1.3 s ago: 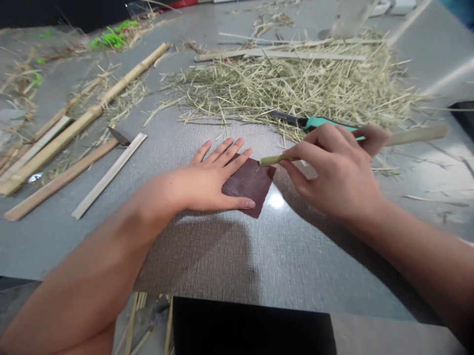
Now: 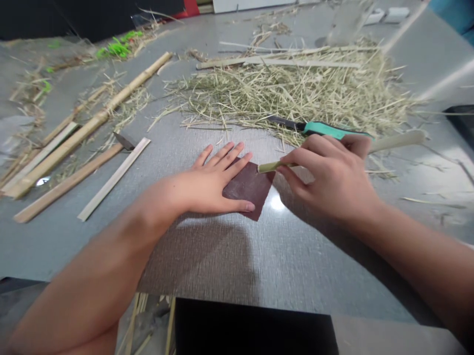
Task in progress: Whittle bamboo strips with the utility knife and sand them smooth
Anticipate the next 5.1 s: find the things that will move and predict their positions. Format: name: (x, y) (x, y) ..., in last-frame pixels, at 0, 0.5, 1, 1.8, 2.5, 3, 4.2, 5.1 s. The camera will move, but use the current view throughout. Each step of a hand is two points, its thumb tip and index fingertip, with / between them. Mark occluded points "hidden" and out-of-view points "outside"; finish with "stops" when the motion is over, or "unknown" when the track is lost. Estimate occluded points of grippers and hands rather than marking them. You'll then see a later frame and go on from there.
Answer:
flat green bamboo strip: (271, 167) (264, 179) (268, 176) (276, 172) (273, 174) (269, 170) (273, 168) (267, 175)
right hand: (283, 169)/(282, 171) (279, 177)/(284, 181) (277, 174)/(287, 174) (270, 179)/(282, 169) (272, 176)/(287, 173) (283, 174)/(292, 177) (281, 172)/(291, 174) (280, 181)/(293, 187)

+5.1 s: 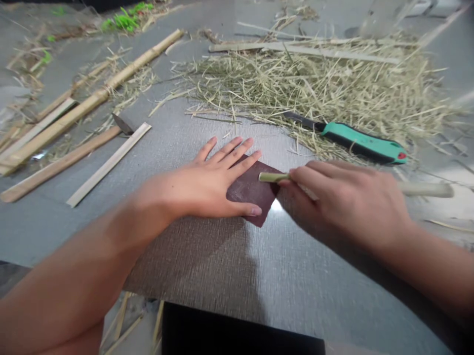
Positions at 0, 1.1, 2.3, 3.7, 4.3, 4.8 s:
flat green bamboo strip: (276, 177) (279, 174) (276, 187) (276, 184) (278, 177) (277, 190)
left hand: (260, 211)/(259, 153) (263, 212)/(264, 158) (262, 212)/(263, 158) (262, 211)/(263, 158) (261, 211)/(263, 160) (260, 220)/(271, 166)
right hand: (289, 186)/(303, 193) (293, 186)/(308, 195) (295, 189)/(302, 194) (284, 190)/(298, 192) (283, 180)/(303, 185) (276, 188)/(301, 188)

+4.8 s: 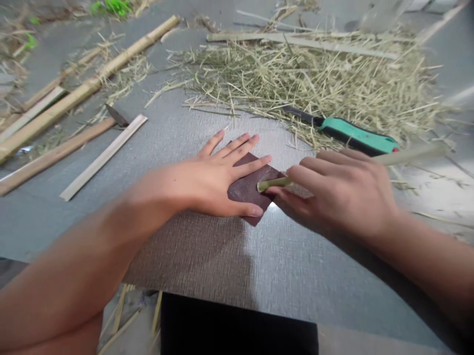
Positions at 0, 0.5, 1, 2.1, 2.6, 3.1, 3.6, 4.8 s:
flat green bamboo strip: (276, 182) (273, 175) (275, 175) (280, 167) (282, 167) (283, 165) (280, 172) (276, 172)
left hand: (259, 213)/(269, 159) (256, 217)/(270, 158) (252, 210)/(256, 142) (254, 204)/(261, 144) (255, 204)/(261, 144) (253, 205)/(262, 143) (254, 204)/(262, 143) (259, 202)/(261, 142)
right hand: (274, 181)/(299, 180) (277, 173)/(298, 173) (277, 174)/(300, 173) (279, 172)/(301, 169) (281, 174)/(306, 170) (282, 172)/(307, 169) (281, 174)/(302, 171) (277, 173)/(301, 171)

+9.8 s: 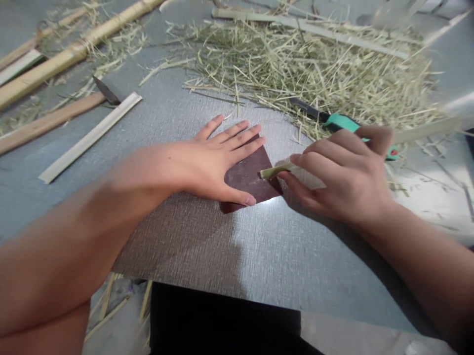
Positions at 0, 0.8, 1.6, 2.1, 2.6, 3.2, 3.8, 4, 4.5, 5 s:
flat green bamboo strip: (277, 171) (279, 171) (280, 166) (281, 160) (276, 167) (275, 167) (276, 166) (273, 174) (271, 172) (274, 170)
right hand: (287, 171)/(303, 172) (287, 172)/(308, 172) (287, 170)/(304, 175) (292, 159)/(306, 168) (286, 163)/(295, 167) (286, 163)/(293, 165) (282, 168)/(292, 166) (280, 170)/(290, 167) (281, 168)/(288, 163) (278, 175)/(287, 168)

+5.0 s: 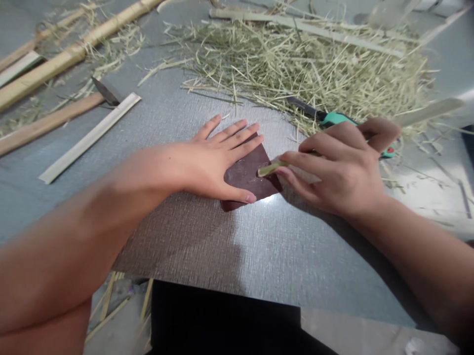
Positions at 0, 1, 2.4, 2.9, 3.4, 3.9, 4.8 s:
flat green bamboo strip: (272, 169) (273, 168) (274, 165) (271, 167) (269, 170) (262, 176) (273, 165)
right hand: (275, 174)/(285, 167) (279, 170)/(283, 166) (278, 172)/(286, 164) (276, 172)/(279, 165) (274, 172)/(276, 165) (273, 173)/(273, 165) (273, 174)/(283, 164)

